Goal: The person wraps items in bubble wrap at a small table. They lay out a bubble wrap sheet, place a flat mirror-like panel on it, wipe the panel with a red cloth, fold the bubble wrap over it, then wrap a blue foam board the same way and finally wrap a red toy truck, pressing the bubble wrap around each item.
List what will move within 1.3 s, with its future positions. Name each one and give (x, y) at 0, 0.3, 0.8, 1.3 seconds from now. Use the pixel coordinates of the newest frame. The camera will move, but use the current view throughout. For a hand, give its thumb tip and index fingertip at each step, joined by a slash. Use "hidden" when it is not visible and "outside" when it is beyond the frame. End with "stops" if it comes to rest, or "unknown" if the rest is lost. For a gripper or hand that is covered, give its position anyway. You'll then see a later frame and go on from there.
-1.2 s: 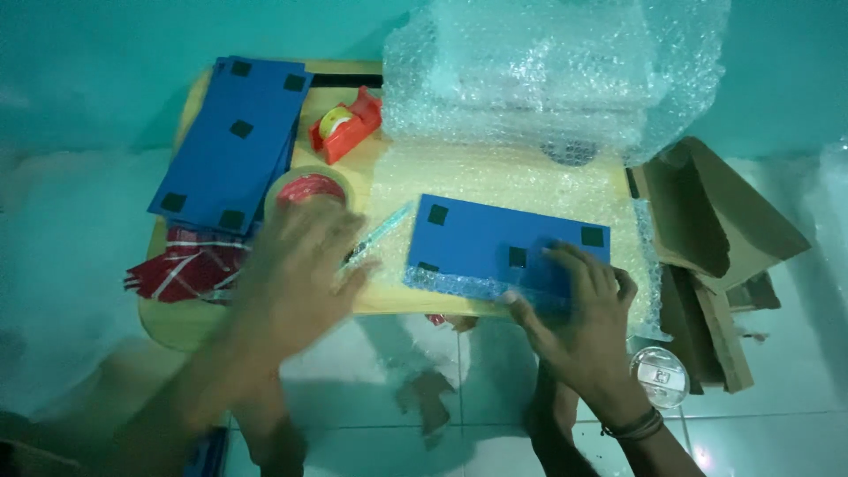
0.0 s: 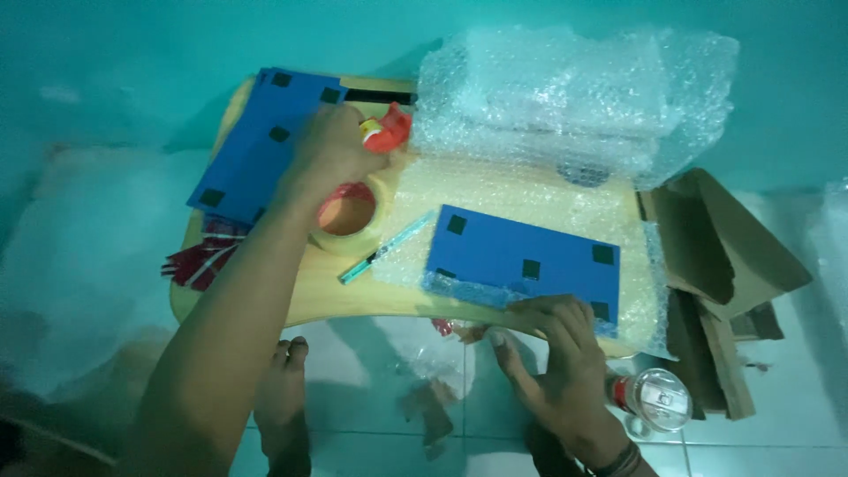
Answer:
red tape dispenser: (383, 131) (346, 89) (479, 309) (477, 300)
left hand: (376, 160)/(355, 125) (339, 122)/(324, 75) (438, 311)/(476, 304) (436, 296)/(476, 281)
right hand: (497, 345)/(511, 321) (590, 317)/(589, 306) (487, 350)/(498, 311) (506, 342)/(513, 353)

